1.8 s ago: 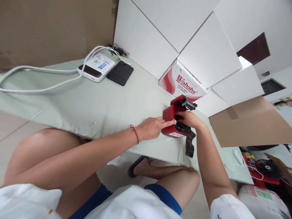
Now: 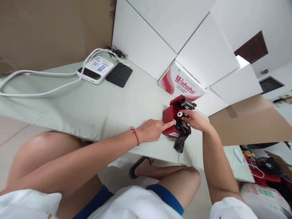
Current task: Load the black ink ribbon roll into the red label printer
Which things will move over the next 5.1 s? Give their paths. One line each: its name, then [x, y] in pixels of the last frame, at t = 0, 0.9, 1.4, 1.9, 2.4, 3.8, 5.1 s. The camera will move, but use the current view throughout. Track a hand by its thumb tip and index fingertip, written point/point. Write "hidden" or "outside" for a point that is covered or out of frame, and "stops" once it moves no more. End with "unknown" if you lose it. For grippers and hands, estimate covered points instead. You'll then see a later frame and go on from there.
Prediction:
red label printer's hinged lid: [183, 102] [183, 102] [182, 107] [181, 113] [183, 102] stops
black ink ribbon roll: [179, 144] [179, 144] [179, 144] [179, 144] [179, 144] [179, 144] [183, 125]
black ink ribbon roll: [183, 119] [181, 123] [183, 128] [183, 128] [182, 129] [197, 138] [189, 148]
left hand: [158, 130]/[174, 122] [157, 132]/[175, 123] [158, 131]/[175, 123] [163, 123]/[177, 118] [164, 124]/[175, 124] [164, 125]/[175, 121] [165, 137]/[183, 134]
right hand: [183, 118]/[177, 114] [180, 115]/[175, 117] [190, 108]/[187, 104] [186, 124]/[181, 120] [187, 130]/[182, 126] [200, 135]/[198, 134] [179, 121]/[176, 125]

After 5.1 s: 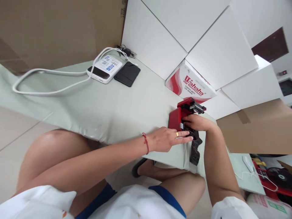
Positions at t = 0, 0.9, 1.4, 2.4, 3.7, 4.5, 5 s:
red label printer's hinged lid: [192, 105] [189, 115] [192, 105] [192, 105] [192, 105] [192, 105] [191, 109]
black ink ribbon roll: [190, 130] [189, 132] [191, 132] [189, 128] [188, 152] stops
black ink ribbon roll: [195, 155] [195, 155] [195, 155] [195, 155] [217, 137] [192, 130] [192, 134]
left hand: [171, 140]/[191, 140] [171, 129]/[188, 121] [171, 128]/[182, 127] [170, 124]/[178, 119] [168, 124]/[175, 127] [172, 141]/[188, 142] [173, 141]/[190, 142]
right hand: [186, 124]/[183, 128] [197, 126]/[190, 124] [200, 131]/[192, 128] [186, 123]/[181, 119] [221, 141]/[216, 133] [186, 123]/[183, 126] [199, 109]/[195, 106]

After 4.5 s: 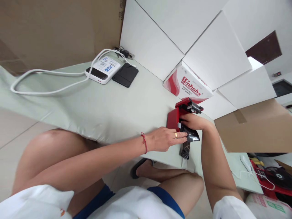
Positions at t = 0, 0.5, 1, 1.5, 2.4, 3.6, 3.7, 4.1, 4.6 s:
red label printer's hinged lid: [190, 105] [189, 109] [186, 114] [190, 106] stops
black ink ribbon roll: [185, 150] [185, 150] [185, 150] [185, 150] [185, 150] [198, 150] [203, 138] [189, 128] [188, 132]
black ink ribbon roll: [189, 130] [189, 134] [186, 131] [187, 131] [188, 128] [198, 154] stops
left hand: [170, 140]/[186, 141] [171, 140]/[187, 141] [169, 127]/[184, 122] [173, 125]/[180, 126] [167, 123]/[176, 117] [165, 126]/[164, 130] [166, 126]/[166, 129] [174, 137]/[191, 130] [176, 142]/[188, 139]
right hand: [184, 123]/[181, 126] [196, 109]/[192, 105] [192, 125]/[186, 121] [191, 140]/[185, 135] [183, 124]/[179, 120] [202, 151]/[195, 145] [207, 140]/[199, 134] [186, 123]/[180, 120] [199, 104]/[197, 99]

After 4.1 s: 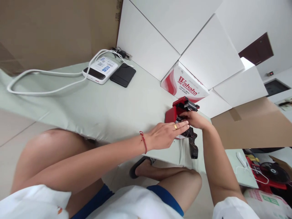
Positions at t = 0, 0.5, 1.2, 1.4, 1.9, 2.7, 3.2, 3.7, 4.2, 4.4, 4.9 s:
red label printer's hinged lid: [186, 104] [185, 103] [184, 113] [184, 114] [187, 105] stops
black ink ribbon roll: [186, 126] [185, 129] [184, 129] [184, 129] [187, 129] [194, 122] [197, 142] [199, 146] stops
black ink ribbon roll: [193, 148] [193, 148] [193, 148] [193, 148] [193, 148] [193, 148] [193, 148] [197, 141] [202, 130] [184, 121] [186, 129]
left hand: [171, 134]/[188, 127] [173, 139]/[185, 136] [167, 125]/[180, 120] [167, 125]/[179, 122] [169, 124]/[175, 125] [166, 125]/[177, 123] [168, 128]/[177, 125] [168, 128]/[178, 126] [169, 129]/[179, 127] [171, 134]/[185, 130] [174, 142]/[188, 138]
right hand: [183, 121]/[177, 118] [194, 103]/[193, 98] [191, 125]/[184, 121] [190, 125]/[184, 121] [189, 140]/[184, 135] [195, 121]/[192, 117] [197, 133]/[195, 131] unknown

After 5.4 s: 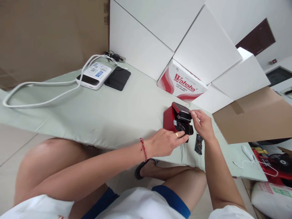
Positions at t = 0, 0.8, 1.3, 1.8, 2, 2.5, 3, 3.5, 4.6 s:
red label printer's hinged lid: [182, 111] [185, 102] [183, 110] [184, 112] [185, 112] [186, 103] stops
black ink ribbon roll: [198, 144] [198, 144] [198, 144] [198, 144] [198, 144] [198, 144] [198, 144] [198, 144] [211, 131]
black ink ribbon roll: [185, 129] [185, 127] [185, 128] [185, 129] [185, 129] [186, 131] [184, 125] [201, 131] [184, 150]
left hand: [173, 141]/[187, 137] [173, 141]/[186, 138] [175, 142]/[188, 138] [165, 125]/[178, 120] [167, 125]/[177, 123] [167, 124]/[175, 124] [163, 125]/[174, 120] [158, 121]/[158, 125] [164, 124]/[165, 127]
right hand: [193, 112]/[188, 112] [195, 116]/[188, 114] [194, 111]/[186, 111] [190, 122]/[183, 120] [190, 125]/[185, 121] [191, 135]/[186, 133] [180, 121]/[175, 117] [204, 129]/[200, 126] [212, 135]/[205, 128]

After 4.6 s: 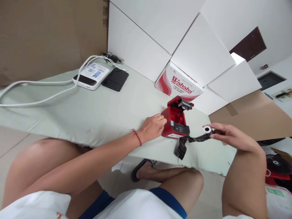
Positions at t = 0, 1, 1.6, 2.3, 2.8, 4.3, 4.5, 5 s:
red label printer's hinged lid: [181, 103] [181, 103] [180, 111] [180, 113] [182, 103] stops
black ink ribbon roll: [206, 131] [182, 126] [182, 130] [179, 128] [179, 130] [194, 145] stops
black ink ribbon roll: [181, 148] [181, 148] [181, 148] [181, 148] [181, 148] [183, 145] [194, 139] [180, 122]
left hand: [161, 125]/[163, 128] [169, 142]/[185, 136] [169, 142]/[186, 136] [163, 124]/[174, 123] [163, 123]/[172, 124] [156, 124]/[157, 129] [157, 124]/[158, 129] [164, 127]/[175, 123]
right hand: [208, 136]/[201, 129] [178, 121]/[171, 121] [185, 112]/[181, 110] [183, 126]/[179, 121] [183, 138]/[178, 133] [186, 137]/[183, 134] [196, 138]/[191, 134] [180, 119]/[173, 117]

